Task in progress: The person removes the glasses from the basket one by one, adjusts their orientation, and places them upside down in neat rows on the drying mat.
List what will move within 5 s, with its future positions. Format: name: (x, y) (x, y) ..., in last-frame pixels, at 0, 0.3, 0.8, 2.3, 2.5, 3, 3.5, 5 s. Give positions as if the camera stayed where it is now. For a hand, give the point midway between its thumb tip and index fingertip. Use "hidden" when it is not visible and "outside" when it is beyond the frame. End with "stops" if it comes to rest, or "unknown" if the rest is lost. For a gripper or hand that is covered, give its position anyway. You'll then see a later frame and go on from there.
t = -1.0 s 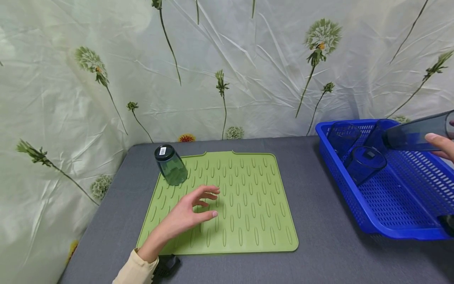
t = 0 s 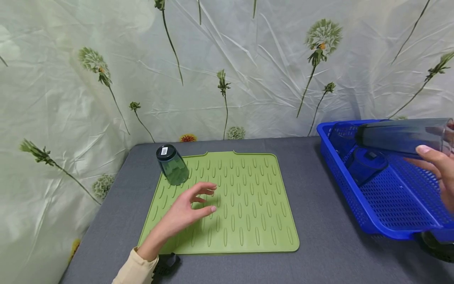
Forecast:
dark green translucent glass: hidden (389, 139) (361, 144) (300, 168) (296, 170) (283, 179) (272, 191) (254, 200)
left hand: (214, 199) (212, 195) (207, 185) (217, 187) (219, 188) (226, 193) (234, 200) (236, 205)

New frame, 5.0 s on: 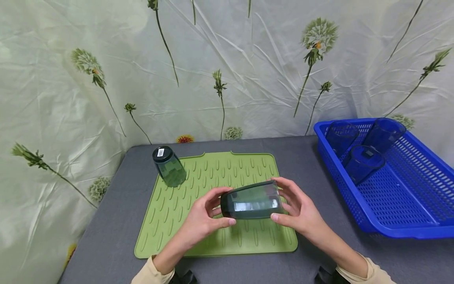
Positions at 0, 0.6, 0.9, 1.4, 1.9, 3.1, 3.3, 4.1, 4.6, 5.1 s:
dark green translucent glass: (251, 201) (243, 191) (236, 187) (225, 183) (215, 179) (208, 171) (210, 169) (210, 169) (209, 165) (211, 163)
left hand: (233, 207) (222, 198) (216, 193) (208, 185) (198, 178) (196, 162) (199, 161) (204, 158) (205, 153) (208, 151)
right hand: (271, 197) (276, 196) (280, 193) (285, 188) (287, 186) (287, 185) (287, 185) (290, 183) stops

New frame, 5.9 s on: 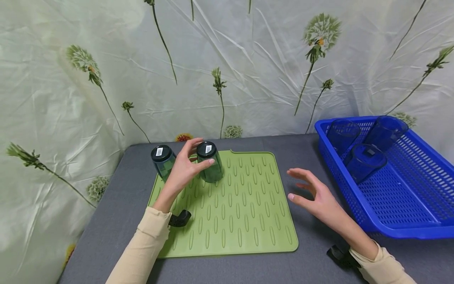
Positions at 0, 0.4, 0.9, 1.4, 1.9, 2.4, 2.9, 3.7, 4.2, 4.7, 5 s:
left hand: (206, 149) (201, 149) (193, 153) (198, 170) (206, 185) (218, 197) (229, 212) (233, 218) (233, 219) (234, 222) (234, 223)
right hand: (289, 183) (289, 183) (289, 183) (289, 182) (290, 183) (290, 184) (291, 184) (301, 185) (327, 176) (348, 172) (359, 168)

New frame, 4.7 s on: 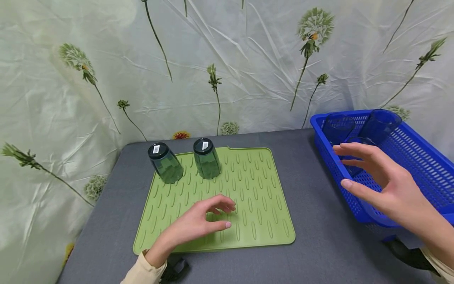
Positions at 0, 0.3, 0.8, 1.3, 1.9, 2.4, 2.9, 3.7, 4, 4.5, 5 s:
dark green translucent glass: (358, 156) (358, 156) (358, 156) (358, 156) (358, 156) (358, 156) (360, 157) (364, 156) (368, 152) (377, 143) (379, 136)
right hand: (342, 164) (352, 160) (365, 143) (365, 137) (362, 140) (358, 149) (357, 153) (363, 148) (369, 142) (381, 133) (385, 127)

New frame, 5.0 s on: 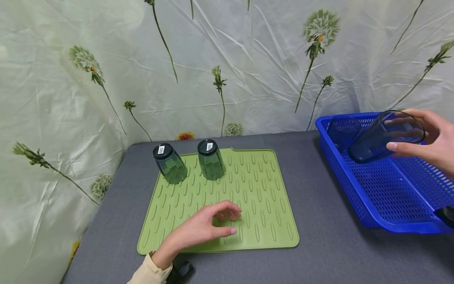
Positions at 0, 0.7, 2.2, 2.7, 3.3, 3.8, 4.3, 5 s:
dark green translucent glass: (386, 138) (372, 131) (322, 155) (306, 160) (294, 168) (282, 178) (271, 189) (263, 199)
left hand: (237, 224) (234, 219) (225, 194) (224, 190) (230, 193) (233, 196) (238, 200) (244, 205)
right hand: (392, 129) (389, 124) (342, 154) (325, 159) (314, 165) (301, 175) (289, 186) (279, 196)

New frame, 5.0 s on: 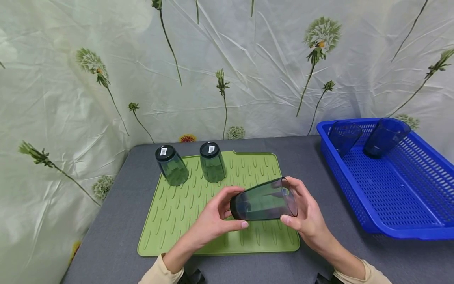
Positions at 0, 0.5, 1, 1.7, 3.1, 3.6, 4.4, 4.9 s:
dark green translucent glass: (263, 201) (261, 202) (256, 195) (246, 187) (236, 185) (241, 179) (246, 168) (246, 163)
left hand: (244, 208) (242, 207) (236, 202) (226, 193) (222, 185) (228, 175) (241, 158) (245, 151)
right hand: (280, 199) (278, 200) (278, 196) (287, 186) (293, 179) stops

